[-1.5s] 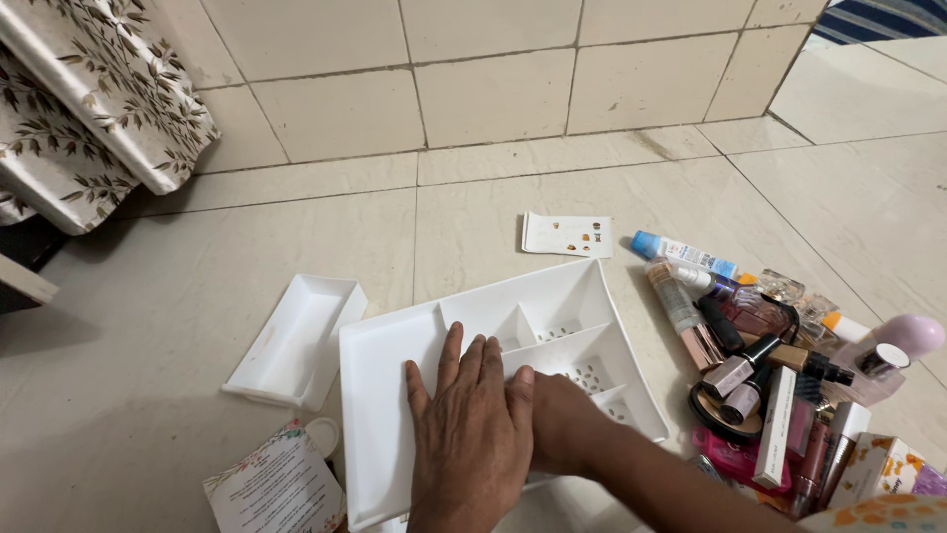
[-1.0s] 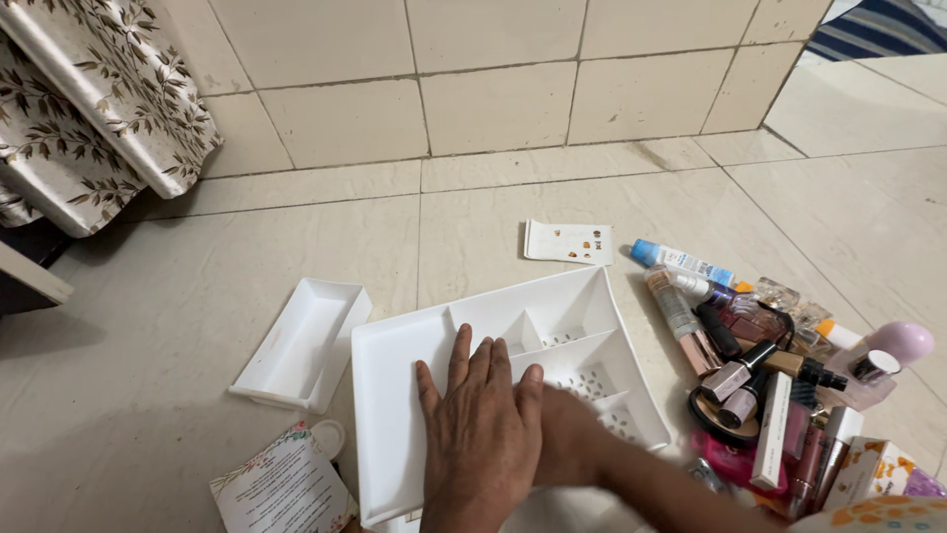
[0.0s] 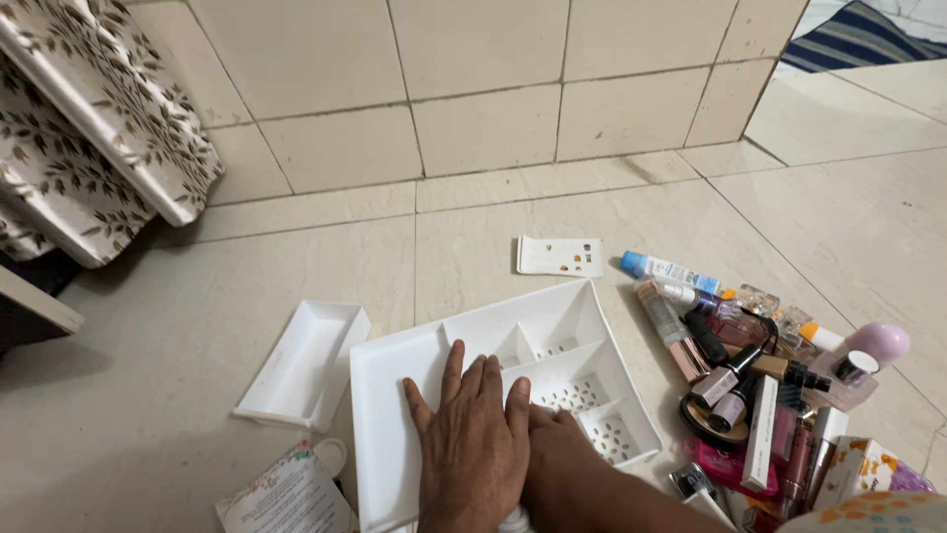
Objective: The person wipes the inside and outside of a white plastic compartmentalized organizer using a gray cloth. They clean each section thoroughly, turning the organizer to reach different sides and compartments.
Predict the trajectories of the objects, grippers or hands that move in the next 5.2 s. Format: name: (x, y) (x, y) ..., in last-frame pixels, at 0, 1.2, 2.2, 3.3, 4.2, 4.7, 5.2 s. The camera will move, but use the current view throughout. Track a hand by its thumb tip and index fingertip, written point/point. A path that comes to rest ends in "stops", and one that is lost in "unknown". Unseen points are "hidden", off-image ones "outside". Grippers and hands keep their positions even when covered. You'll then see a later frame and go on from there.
white plastic compartment organizer: (496, 403) (490, 397) (486, 390) (485, 377) (488, 387) stops
gray cloth: (515, 523) (569, 421) (524, 340) (514, 333) (481, 358) (481, 355) (464, 349)
left hand: (517, 380)/(487, 365) (509, 375)/(480, 363) (520, 374)/(480, 360) (526, 378)/(475, 355) (520, 368)/(449, 326) (522, 364)/(455, 329) (519, 372)/(446, 339)
right hand: (509, 499)/(496, 452) (573, 452)/(559, 428) (555, 358)/(552, 310) (542, 380)/(542, 361) (502, 383)/(500, 329) (491, 385)/(486, 334) (465, 388)/(457, 356)

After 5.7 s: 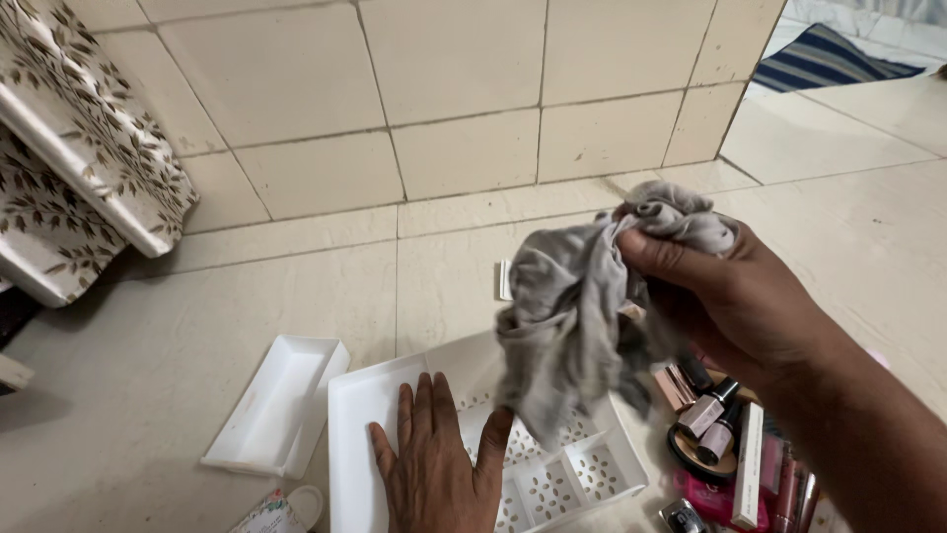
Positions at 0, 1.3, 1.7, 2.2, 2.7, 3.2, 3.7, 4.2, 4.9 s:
white plastic compartment organizer: (476, 437) (475, 398) (495, 358) (479, 365) (453, 378) (472, 339) (484, 383) (477, 407) (497, 419)
gray cloth: (584, 311) (549, 447) (589, 462) (575, 469) (567, 478) (561, 461) (643, 406) (608, 410) (586, 384)
left hand: (505, 409)/(432, 380) (209, 333)/(207, 351) (519, 397)/(436, 327) (570, 413)/(474, 320) (562, 423)/(456, 349) (515, 389)/(442, 325) (362, 356)/(342, 374) (401, 431)/(324, 434) (575, 499)/(536, 386)
right hand: (616, 257)/(608, 250) (546, 511)/(539, 441) (565, 388)/(511, 425) (550, 387)/(497, 396) (553, 402)/(504, 404) (528, 384)/(504, 407) (520, 499)/(534, 435) (546, 513)/(527, 450) (571, 367)/(572, 316)

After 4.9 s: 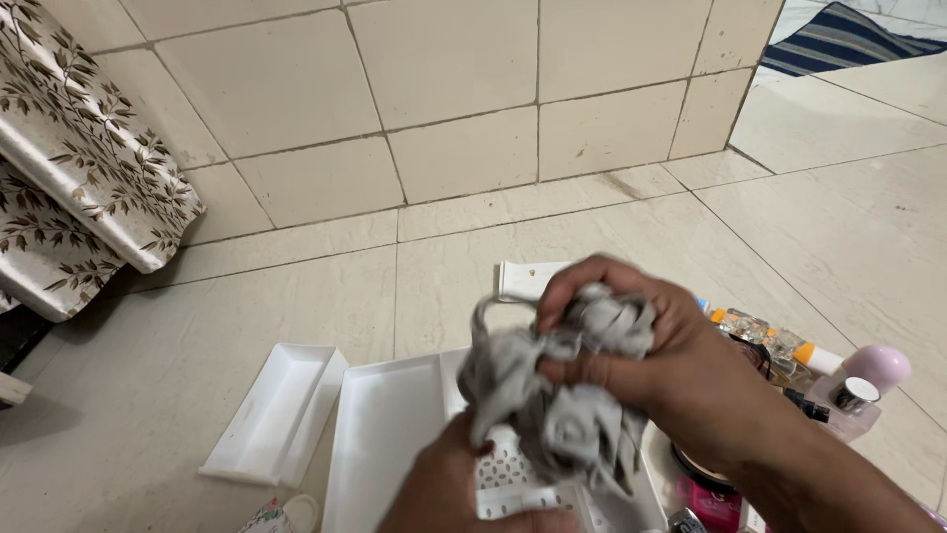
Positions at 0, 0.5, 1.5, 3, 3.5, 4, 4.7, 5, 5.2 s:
white plastic compartment organizer: (473, 444) (473, 444) (484, 445) (494, 430) (479, 445) (484, 451) (491, 453) stops
gray cloth: (562, 392) (496, 425) (560, 345) (385, 422) (404, 467) (370, 435) (377, 461) (358, 428) (383, 480)
left hand: (561, 510)/(523, 391) (467, 417)/(490, 406) (483, 500)/(422, 425) (349, 410)/(359, 383) (340, 408)/(353, 382) (337, 406)/(359, 386) (344, 410)/(361, 396) (337, 408)/(354, 394) (339, 405)/(349, 390)
right hand: (547, 375)/(547, 321) (511, 498)/(469, 373) (547, 370)/(552, 301) (398, 478)/(381, 427) (406, 506)/(409, 491) (387, 484)/(373, 432) (409, 507)/(381, 457) (388, 469)/(367, 417) outside/(396, 487)

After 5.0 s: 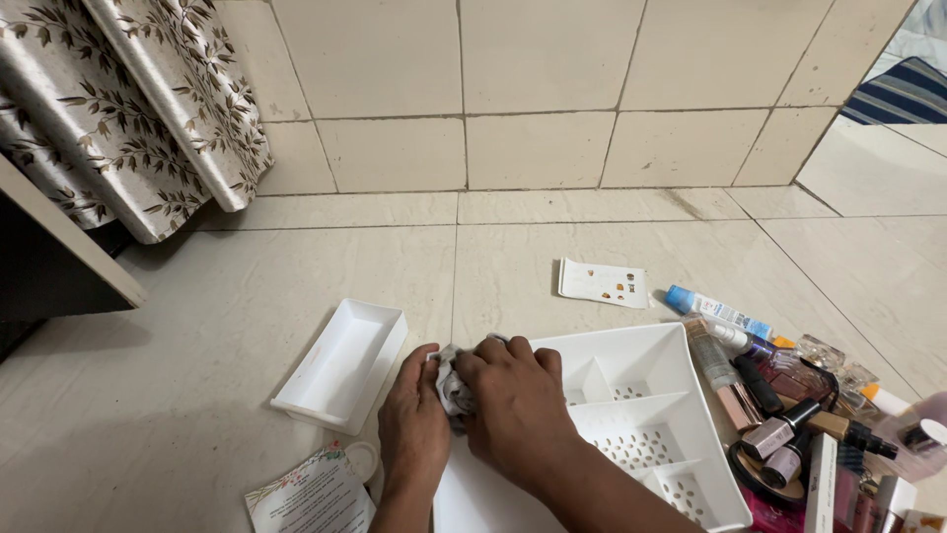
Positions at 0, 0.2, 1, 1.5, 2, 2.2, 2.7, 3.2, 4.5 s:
white plastic compartment organizer: (577, 432) (577, 433) (567, 424) (597, 409) (574, 413) (577, 400) (541, 390) (541, 378) (721, 353)
gray cloth: (456, 382) (472, 433) (531, 486) (528, 463) (627, 400) (573, 461) (602, 436) (552, 470) (735, 354)
large white plastic drawer: hidden hidden hidden hidden outside hidden hidden hidden (690, 492)
left hand: (428, 361)/(437, 353) (431, 359)/(434, 348) (424, 354)/(421, 345) (514, 441)/(494, 391) (578, 502)/(528, 384) (568, 488)/(510, 388) (424, 357)/(405, 336) (406, 355)/(389, 332) (622, 467)/(610, 457)
right hand: (482, 424)/(464, 373) (509, 492)/(485, 442) (562, 509)/(545, 460) (551, 508)/(538, 479) (640, 444)/(625, 373) (608, 511)/(578, 478) (631, 474)/(609, 410) (586, 507)/(554, 436) (796, 394)/(763, 314)

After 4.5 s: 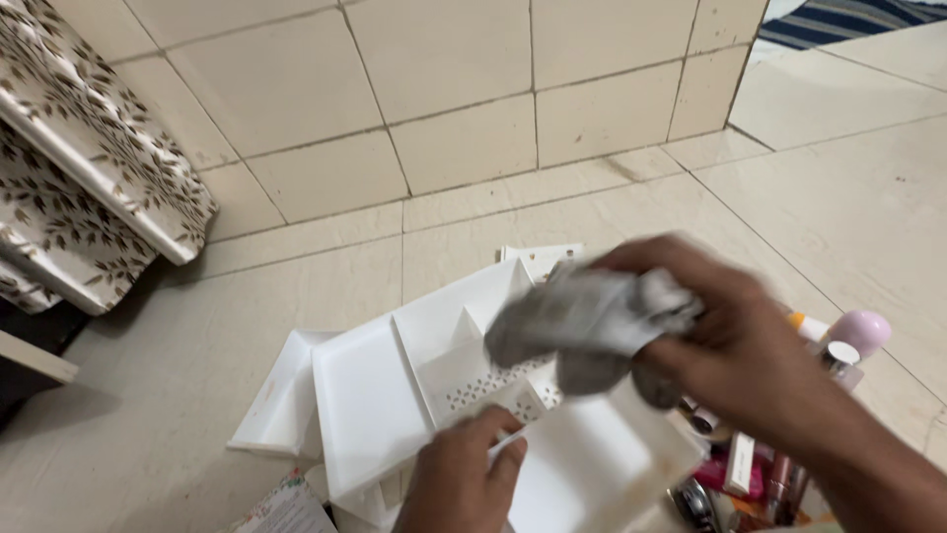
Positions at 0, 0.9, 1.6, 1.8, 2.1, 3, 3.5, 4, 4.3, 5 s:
gray cloth: (589, 326) (585, 317) (504, 419) (541, 339) (528, 337) (493, 405) (484, 378) (499, 361) (583, 412) (584, 397)
large white plastic drawer: (599, 459) (510, 371) (561, 368) (541, 384) (525, 388) (526, 369) (464, 354) (475, 338) (540, 350) (537, 359)
left hand: (522, 450)/(519, 441) (470, 361)/(463, 328) (483, 370)/(481, 335) (481, 371)/(482, 340) (467, 359)/(470, 335) (438, 355)/(439, 342) (365, 351)/(442, 333) (395, 374)/(466, 353) (410, 380)/(474, 349) (442, 399)/(496, 354)
right hand: (644, 353)/(607, 282) (597, 330)/(610, 267) (505, 426)/(481, 388) (542, 384)/(540, 308) (538, 369)/(533, 292) (506, 445)/(464, 406) (489, 475)/(483, 461) (459, 455)/(450, 438) (564, 355)/(547, 317) (554, 358)/(529, 276)

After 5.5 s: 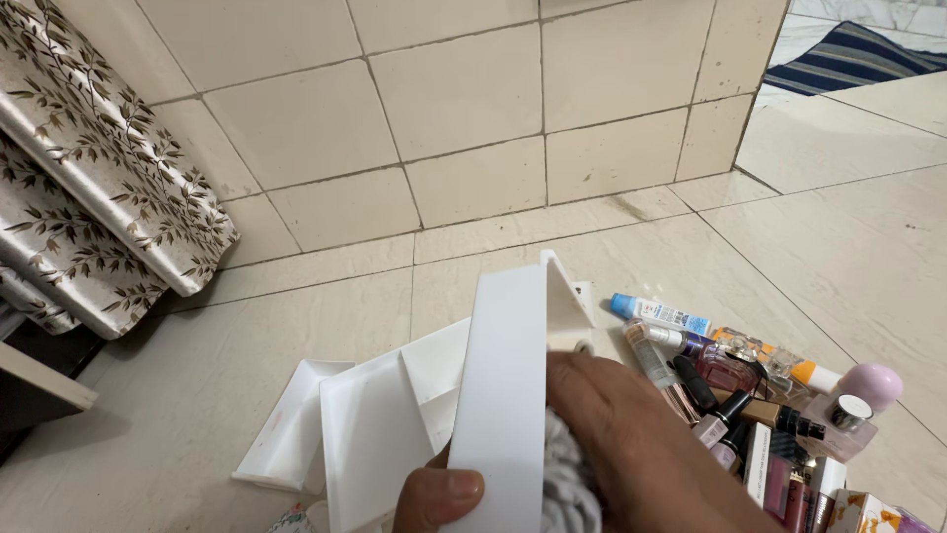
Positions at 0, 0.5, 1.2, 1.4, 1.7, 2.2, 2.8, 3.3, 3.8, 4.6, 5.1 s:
gray cloth: (567, 474) (593, 522) (614, 408) (572, 433) (570, 444) (611, 401) (571, 473) (663, 368) (630, 429) (587, 497) (628, 429)
large white plastic drawer: (515, 397) (503, 387) (535, 412) (515, 404) (511, 384) (556, 446) (528, 446) (549, 475) (534, 479) (552, 523) (574, 514)
left hand: (460, 459)/(506, 397) (473, 471)/(451, 343) (559, 496)/(487, 359) (551, 479)/(453, 362) (538, 466)/(459, 358) (571, 513)/(498, 391) (548, 496)/(494, 406) outside/(496, 403) outside/(528, 420) outside/(535, 404) outside/(541, 412)
right hand: (551, 471)/(518, 371) (589, 531)/(551, 471) (579, 444)/(592, 357) (554, 460)/(547, 377) (560, 485)/(552, 395) (586, 435)/(584, 330) (553, 476)/(549, 403) (655, 357)/(646, 304) (598, 393)/(602, 342) (565, 480)/(539, 415) (614, 415)/(591, 354)

